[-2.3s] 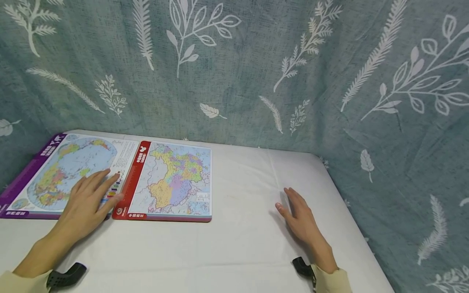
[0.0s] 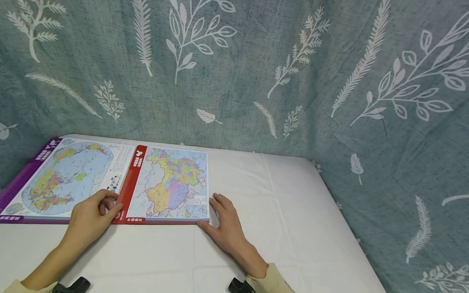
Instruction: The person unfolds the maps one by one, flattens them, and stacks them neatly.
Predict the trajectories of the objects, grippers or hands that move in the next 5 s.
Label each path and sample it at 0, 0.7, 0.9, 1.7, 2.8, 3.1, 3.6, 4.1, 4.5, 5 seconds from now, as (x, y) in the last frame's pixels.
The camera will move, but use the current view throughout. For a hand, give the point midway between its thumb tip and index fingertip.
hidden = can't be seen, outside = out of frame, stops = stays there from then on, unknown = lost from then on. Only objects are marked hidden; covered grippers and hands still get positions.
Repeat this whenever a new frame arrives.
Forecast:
red-edged folding China map: (166, 184) (166, 184) (167, 184) (171, 181) (182, 178) (185, 178) (193, 177) (200, 177) (203, 176) (207, 176)
right hand: (211, 207) (212, 216) (213, 216) (220, 210) (239, 206) (245, 204) (258, 201) (269, 202) (277, 203) (289, 203)

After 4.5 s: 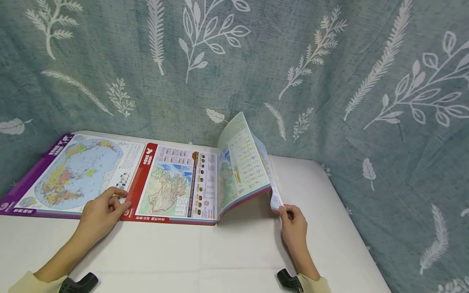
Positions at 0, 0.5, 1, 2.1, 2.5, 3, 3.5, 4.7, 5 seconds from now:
red-edged folding China map: (211, 176) (215, 176) (220, 178) (227, 182) (231, 183) (235, 186) (237, 187) stops
right hand: (285, 206) (298, 207) (310, 208) (333, 212) (342, 215) (345, 215) (347, 217) (351, 221) (351, 221)

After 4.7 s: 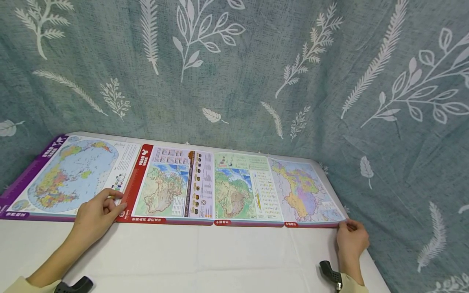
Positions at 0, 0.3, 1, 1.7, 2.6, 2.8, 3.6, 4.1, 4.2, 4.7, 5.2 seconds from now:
left hand: (134, 198) (134, 197) (133, 195) (123, 191) (107, 186) (102, 185) (93, 182) (88, 182) (87, 183) (83, 182) (77, 181)
right hand: (348, 220) (349, 220) (347, 218) (318, 203) (290, 195) (282, 195) (249, 191) (223, 192) (218, 192) (190, 194) (173, 196)

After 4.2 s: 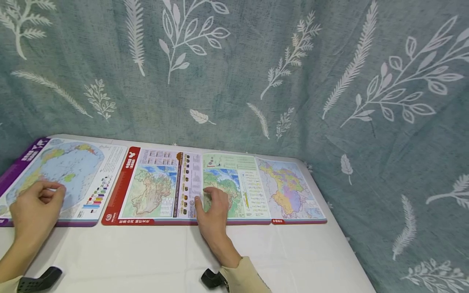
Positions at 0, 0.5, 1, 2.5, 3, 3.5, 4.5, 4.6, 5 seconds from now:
purple-edged folding world map: (52, 179) (52, 179) (52, 179) (52, 179) (52, 180) (52, 180) (54, 180) (57, 180) (66, 180)
left hand: (71, 186) (67, 185) (60, 184) outside unknown
right hand: (207, 192) (179, 194) (161, 196) (131, 210) (116, 214) (108, 219) (107, 213) (108, 213) (113, 208)

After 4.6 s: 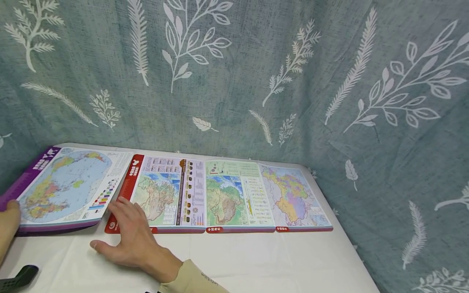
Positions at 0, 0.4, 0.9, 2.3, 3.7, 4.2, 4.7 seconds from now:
purple-edged folding world map: (62, 187) (71, 188) (81, 188) (106, 189) (145, 191) (149, 190) (155, 191)
right hand: (111, 220) (117, 215) (132, 213) (158, 215) (193, 217) (197, 218) (203, 219)

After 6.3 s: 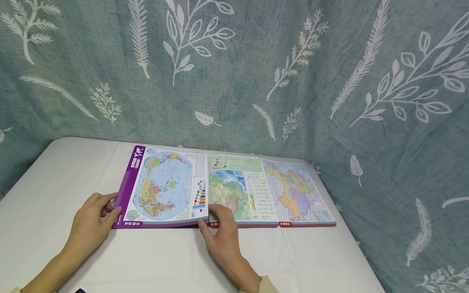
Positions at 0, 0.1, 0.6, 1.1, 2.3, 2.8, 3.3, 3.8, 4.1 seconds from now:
purple-edged folding world map: (163, 186) (163, 185) (165, 186) (168, 184) (180, 181) (189, 181) (198, 181) (203, 181) (207, 180)
right hand: (210, 212) (211, 210) (212, 208) (213, 211) (238, 206) (250, 205) (262, 203) (270, 203) (278, 203)

